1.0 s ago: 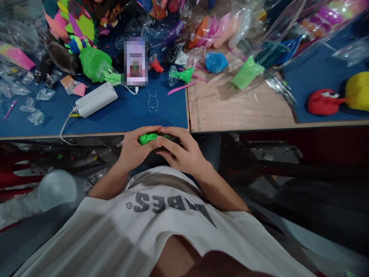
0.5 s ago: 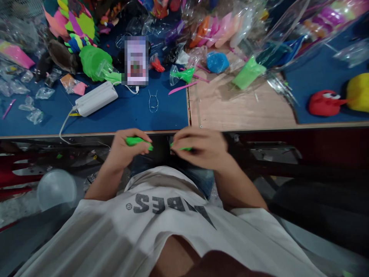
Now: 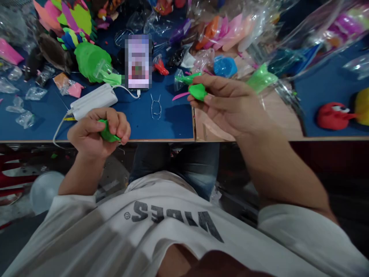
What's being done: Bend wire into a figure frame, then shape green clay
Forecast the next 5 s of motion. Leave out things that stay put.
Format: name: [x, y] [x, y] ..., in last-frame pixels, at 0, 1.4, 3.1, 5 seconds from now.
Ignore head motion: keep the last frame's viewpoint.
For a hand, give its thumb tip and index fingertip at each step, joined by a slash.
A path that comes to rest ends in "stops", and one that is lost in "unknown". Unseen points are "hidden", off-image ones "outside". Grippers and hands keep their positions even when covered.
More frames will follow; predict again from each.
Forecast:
large green clay lump: [108, 132] [141, 93] [144, 86] hidden
small green clay piece: [197, 92] [187, 93] stops
left hand: [107, 116]/[108, 134] [138, 58]/[146, 97] [136, 63]/[149, 70] unknown
right hand: [201, 96]/[194, 82] [181, 94]/[180, 77] [173, 100]/[176, 111] unknown

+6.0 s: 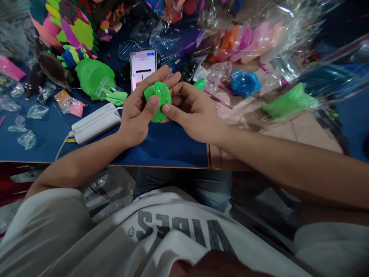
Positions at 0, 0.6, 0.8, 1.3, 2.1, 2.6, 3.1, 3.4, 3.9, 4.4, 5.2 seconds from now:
large green clay lump: [157, 101] [159, 110] [160, 110] [162, 110] [144, 105] [153, 97] [152, 95] [149, 90] [144, 97] [148, 98] [155, 106]
bent wire figure frame: [158, 97] [158, 102] [160, 104] [162, 108] [157, 99] [153, 93] [151, 84] [148, 87] [143, 90] hidden hidden
left hand: [157, 100]/[172, 70] [165, 105]/[161, 89] [164, 105]/[166, 95] [159, 95]/[167, 84] [134, 65]/[152, 92] [164, 90]/[160, 67] [154, 81]/[160, 67] [156, 84]/[163, 71] [129, 73]/[149, 71] [136, 71]/[157, 71] [154, 84]/[168, 85]
right hand: [155, 108]/[161, 104] [159, 116]/[158, 118] [159, 115]/[158, 120] [156, 115]/[161, 119] [168, 105]/[168, 111] [155, 109]/[160, 114] [166, 116]/[154, 89] [149, 148]/[149, 93] [159, 138]/[149, 92] [153, 147]/[139, 119] [162, 130]/[152, 111]

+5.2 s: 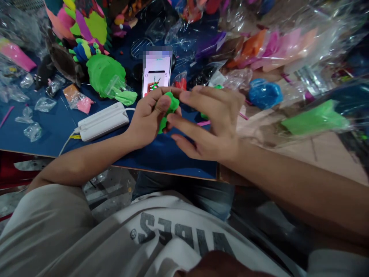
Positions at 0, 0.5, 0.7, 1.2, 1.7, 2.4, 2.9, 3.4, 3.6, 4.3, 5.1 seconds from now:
large green clay lump: [167, 110] [179, 111] [183, 105] [179, 109] [177, 102] [175, 111] [184, 114] [182, 108] [181, 106] [180, 121] [180, 115]
left hand: [169, 87]/[183, 88] [169, 91]/[175, 90] [182, 103]/[181, 91] [183, 117]/[184, 98] [184, 112]/[179, 98] [181, 127]/[186, 86] [179, 131]/[196, 83] [187, 129]/[193, 93] [190, 121]/[192, 102] [195, 123]/[191, 125] [180, 119]/[190, 116]
right hand: [172, 135]/[165, 116] [182, 112]/[179, 109] [187, 115]/[188, 97] [179, 119]/[185, 102] [188, 107]/[191, 96] [181, 118]/[173, 98] [181, 119]/[176, 99] [187, 125]/[236, 61] [182, 121]/[190, 77] [171, 126]/[176, 107] [179, 120]/[179, 101]

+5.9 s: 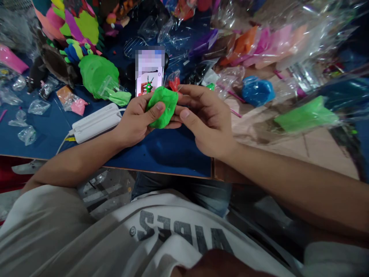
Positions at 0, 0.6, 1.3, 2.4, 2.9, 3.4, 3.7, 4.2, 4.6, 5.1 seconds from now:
large green clay lump: [162, 106] [168, 119] [170, 121] [179, 110] [174, 112] [171, 111] [174, 104] [177, 104] [175, 109] [171, 116]
left hand: [174, 98]/[173, 105] [175, 125]/[186, 120] [193, 140]/[183, 135] [177, 96]/[178, 116] [175, 98]/[176, 119] [180, 112]/[177, 111] [173, 105]/[171, 96] [167, 96]/[173, 95] [175, 115]/[176, 101] [177, 140]/[187, 98]
right hand: [180, 116]/[174, 92] [174, 130]/[164, 102] [172, 131]/[160, 110] [183, 111]/[175, 98] [181, 110]/[173, 101] [177, 107]/[173, 102] [179, 109]/[179, 96] [178, 107]/[177, 95] [173, 113]/[172, 102] [172, 119]/[171, 107]

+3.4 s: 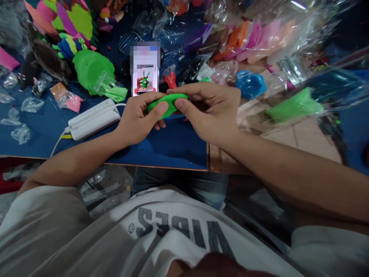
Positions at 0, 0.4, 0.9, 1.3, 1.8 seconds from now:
large green clay lump: [167, 105] [169, 97] [172, 97] [171, 102] [167, 110]
left hand: [176, 104]/[173, 106] [168, 98]/[166, 90] [163, 89]/[168, 88] [171, 108]/[171, 95] [174, 133]/[182, 91]
right hand: [172, 99]/[169, 96] [174, 102]/[175, 89] [173, 100]/[172, 89] [169, 107]/[167, 97] [168, 112]/[167, 101]

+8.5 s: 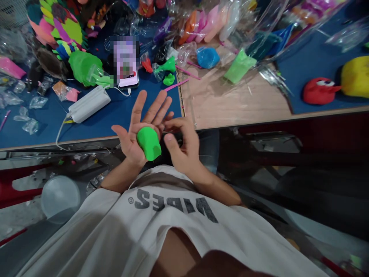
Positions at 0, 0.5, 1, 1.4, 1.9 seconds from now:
large green clay lump: [149, 143] [145, 137] [148, 131] [151, 133] [158, 130]
left hand: [109, 126]/[148, 92] [104, 115]/[152, 121] [117, 128]/[154, 112] [143, 147]/[146, 111] [166, 146]/[148, 121]
right hand: [164, 135]/[163, 129] [148, 145]/[160, 136] [153, 140]/[163, 132] [155, 141]/[165, 132] [167, 131]/[174, 118]

